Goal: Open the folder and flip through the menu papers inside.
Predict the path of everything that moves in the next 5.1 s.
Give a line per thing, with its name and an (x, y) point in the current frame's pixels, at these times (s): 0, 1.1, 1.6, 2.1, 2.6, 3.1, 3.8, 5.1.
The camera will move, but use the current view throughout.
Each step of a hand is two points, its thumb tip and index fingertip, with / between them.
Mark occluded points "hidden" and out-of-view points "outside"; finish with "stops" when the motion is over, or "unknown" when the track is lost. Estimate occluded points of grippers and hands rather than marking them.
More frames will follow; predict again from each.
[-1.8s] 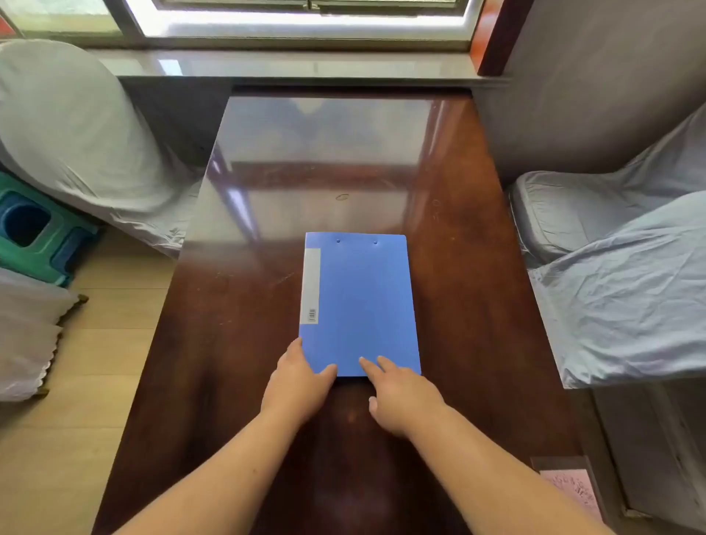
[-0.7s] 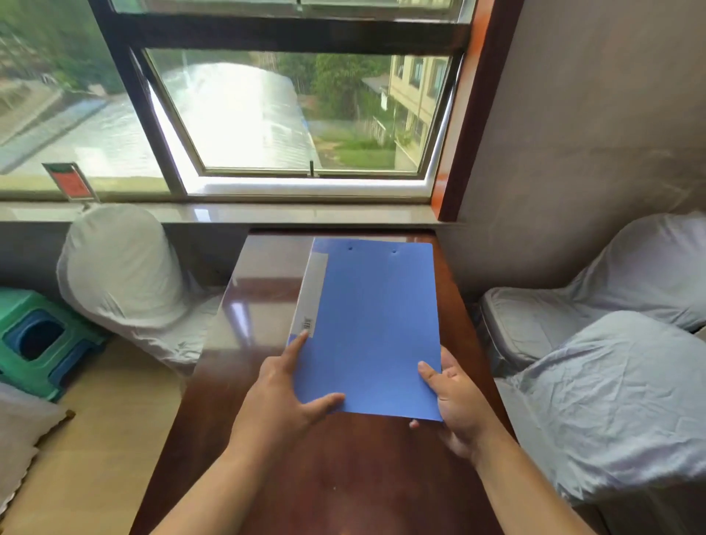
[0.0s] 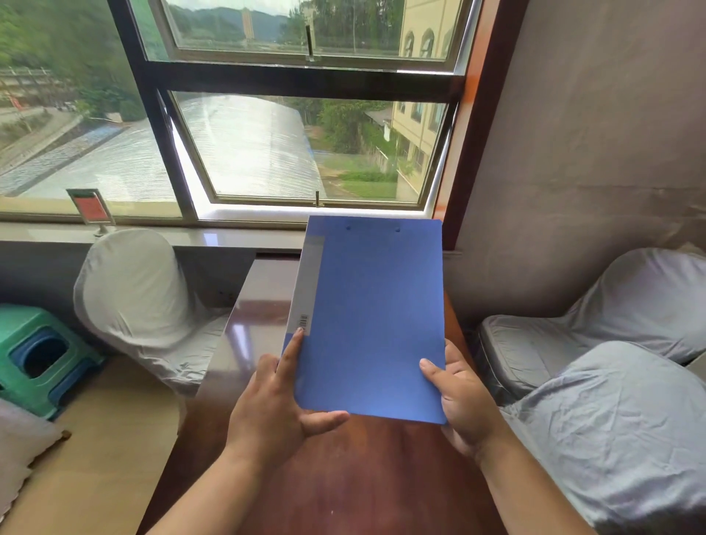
blue folder: (370, 318) (372, 299) (361, 304) (362, 288) (301, 264) (320, 270) (303, 274) (312, 271)
orange-banded menu sheet: hidden hidden (374, 372) (373, 366) (392, 273) (401, 272) (386, 274) (392, 267)
left hand: (348, 419)/(297, 328) (328, 378)/(284, 333) (306, 364)/(280, 340) (298, 355)/(283, 325) (251, 338)/(278, 374) (227, 325)/(212, 347) (407, 379)/(396, 330) (388, 369)/(380, 345)
right hand: (420, 360)/(410, 334) (448, 313)/(410, 309) (419, 300)/(399, 298) (421, 308)/(416, 295) (440, 318)/(433, 297) (453, 314)/(447, 292) (446, 308)/(430, 293) (465, 300)/(443, 292)

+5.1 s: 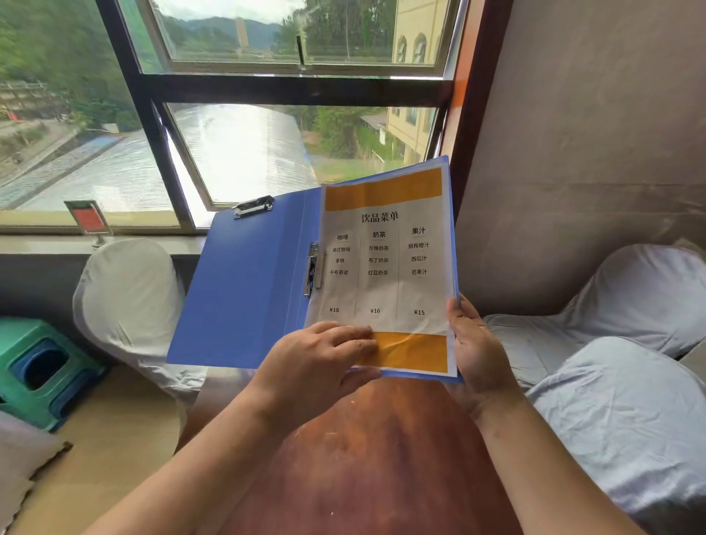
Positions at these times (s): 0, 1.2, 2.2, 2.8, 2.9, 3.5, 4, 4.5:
blue folder: (303, 276) (309, 271) (295, 267) (312, 263) (318, 261) (304, 264) (311, 265) (327, 259)
orange-banded menu sheet: (379, 270) (329, 240) (255, 257) (255, 257) hidden hidden hidden hidden
orange-banded menu sheet: hidden (399, 272) (372, 261) (313, 223) (276, 240) (266, 255) (266, 255) hidden
drink picture menu sheet with blank back: hidden hidden hidden (403, 258) (403, 258) (403, 258) (395, 239) (286, 252)
left hand: (378, 369)/(370, 346) (297, 309)/(304, 309) (433, 351)/(394, 289) (273, 277)/(279, 302) (237, 285)/(245, 305) (404, 333)/(393, 304) (375, 308)/(370, 318) (234, 299)/(239, 312)
right hand: (452, 300)/(431, 292) (466, 303)/(446, 290) (448, 292)/(421, 283) (469, 294)/(448, 279) (473, 294)/(455, 279) (456, 297)/(435, 285) (462, 291)/(440, 277) (482, 295)/(459, 283)

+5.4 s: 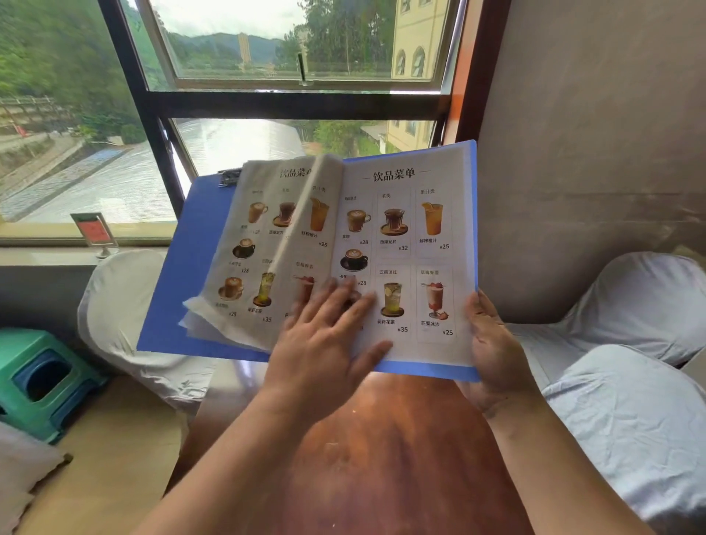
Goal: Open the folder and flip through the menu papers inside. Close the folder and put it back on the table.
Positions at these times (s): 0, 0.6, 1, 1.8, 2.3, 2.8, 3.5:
blue folder: (318, 265) (324, 268) (309, 267) (369, 276) (395, 394) outside outside
left hand: (383, 338)/(367, 290) (237, 318)/(239, 317) (246, 304)/(249, 293) (304, 322)/(296, 308) (344, 449)/(329, 438) outside outside
right hand: (469, 299)/(446, 285) (479, 297)/(453, 282) (459, 300)/(439, 285) (455, 288)/(425, 283) (459, 420)/(449, 419) outside outside

